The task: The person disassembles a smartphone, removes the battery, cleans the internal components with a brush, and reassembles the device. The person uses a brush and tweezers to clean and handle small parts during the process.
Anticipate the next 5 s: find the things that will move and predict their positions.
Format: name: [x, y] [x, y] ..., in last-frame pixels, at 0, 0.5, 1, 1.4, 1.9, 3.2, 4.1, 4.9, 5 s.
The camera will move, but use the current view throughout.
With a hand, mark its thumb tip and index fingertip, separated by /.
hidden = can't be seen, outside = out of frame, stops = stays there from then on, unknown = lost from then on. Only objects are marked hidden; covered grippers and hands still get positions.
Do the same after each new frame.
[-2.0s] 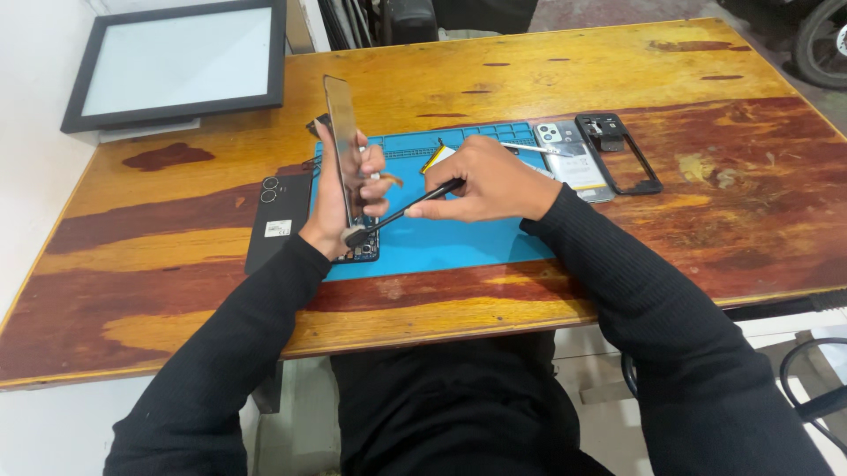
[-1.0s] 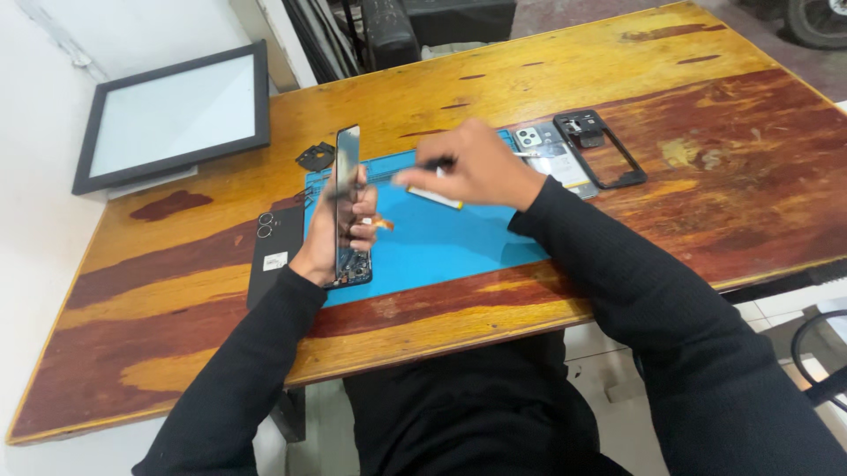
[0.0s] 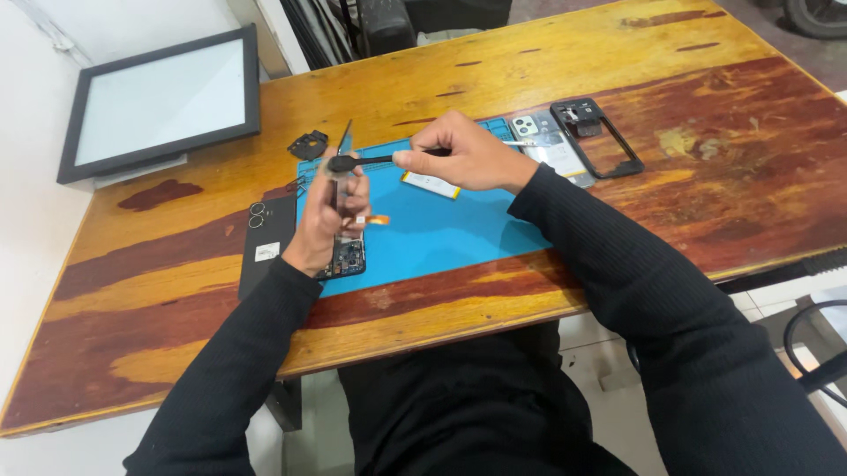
black cleaning brush: [388, 159] [384, 156] [388, 134] [396, 126] [396, 124] [451, 210] [443, 218] stops
phone display panel with orange flex cable: [340, 185] [356, 194] [330, 173] [331, 172] [338, 166] [289, 169] [391, 81] [418, 117] [429, 102]
left hand: [328, 205]/[360, 173] [361, 217]/[393, 190] [345, 205]/[362, 153] [344, 202]/[364, 157] [345, 201]/[362, 158] [244, 141]/[315, 153] [316, 240]/[360, 200] [319, 243]/[385, 216] [315, 246]/[374, 221]
right hand: [400, 165]/[448, 176] [395, 163]/[433, 179] [399, 142]/[447, 169] [400, 138]/[447, 164] [400, 140]/[449, 162] [442, 229]/[467, 214] [405, 156]/[421, 105] [444, 158]/[465, 126] [451, 150]/[472, 111]

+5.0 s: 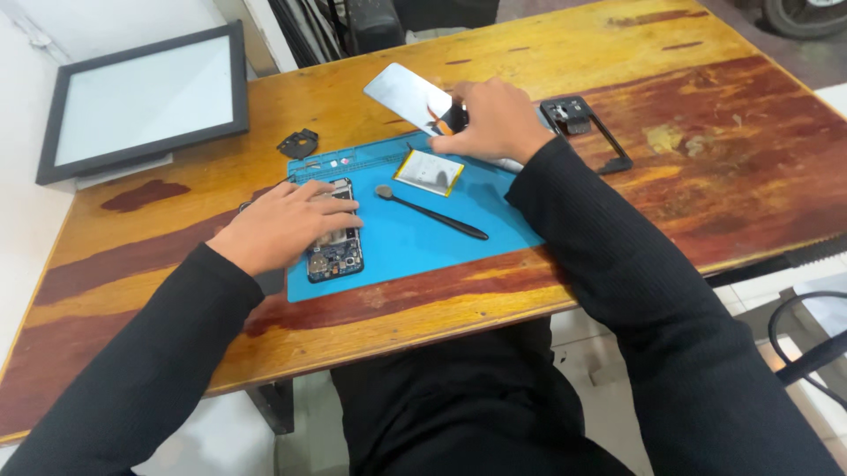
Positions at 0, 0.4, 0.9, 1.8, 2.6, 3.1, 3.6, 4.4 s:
phone display panel with orange flex cable: [414, 99] [411, 100] [383, 136] [391, 148] [376, 161] [318, 231] [368, 164] [397, 156]
phone chassis with circuit board: [335, 234] [335, 237] [336, 234] [351, 243] [305, 160] [208, 138] [217, 155] [302, 196]
left hand: [302, 245]/[361, 219] [303, 253]/[359, 216] [306, 245]/[362, 229] [355, 315]/[372, 252] [245, 160]/[296, 139] [69, 121]/[193, 98] [88, 121]/[202, 101] [224, 145]/[311, 149]
right hand: [437, 147]/[458, 108] [437, 147]/[460, 106] [415, 177]/[432, 139] [415, 189]/[433, 156] [393, 199]/[425, 171] [352, 266]/[368, 210] [408, 190]/[399, 143] [468, 165]/[478, 160]

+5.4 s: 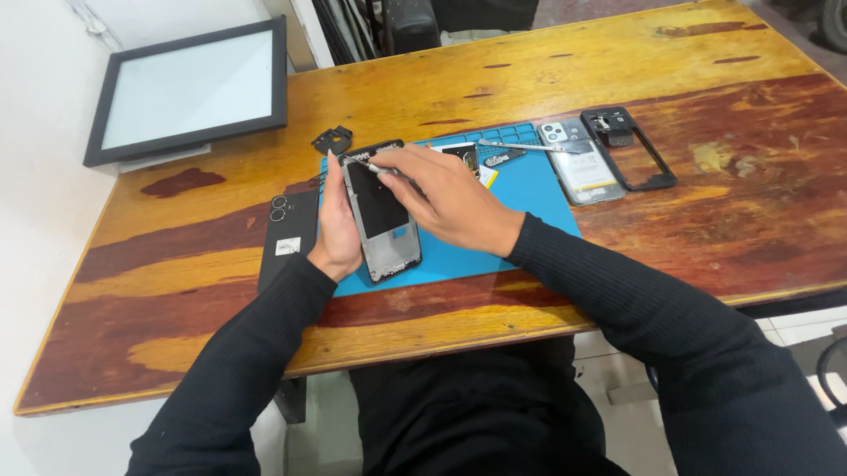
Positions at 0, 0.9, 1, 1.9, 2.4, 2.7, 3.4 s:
slim silver hand tool: [386, 172] [405, 156] [407, 153] [397, 178] [410, 179] [405, 180] [404, 228]
left hand: [328, 159]/[374, 150] [308, 145]/[390, 153] [311, 149]/[393, 153] [321, 155]/[369, 145] [336, 169]/[381, 161] [341, 172]/[382, 160] [332, 159]/[401, 164]
right hand: [385, 182]/[377, 162] [399, 163]/[387, 163] [406, 156]/[394, 159] [390, 185]/[380, 164] [392, 184]/[388, 170] [389, 190]/[384, 168] [390, 233]/[390, 230]

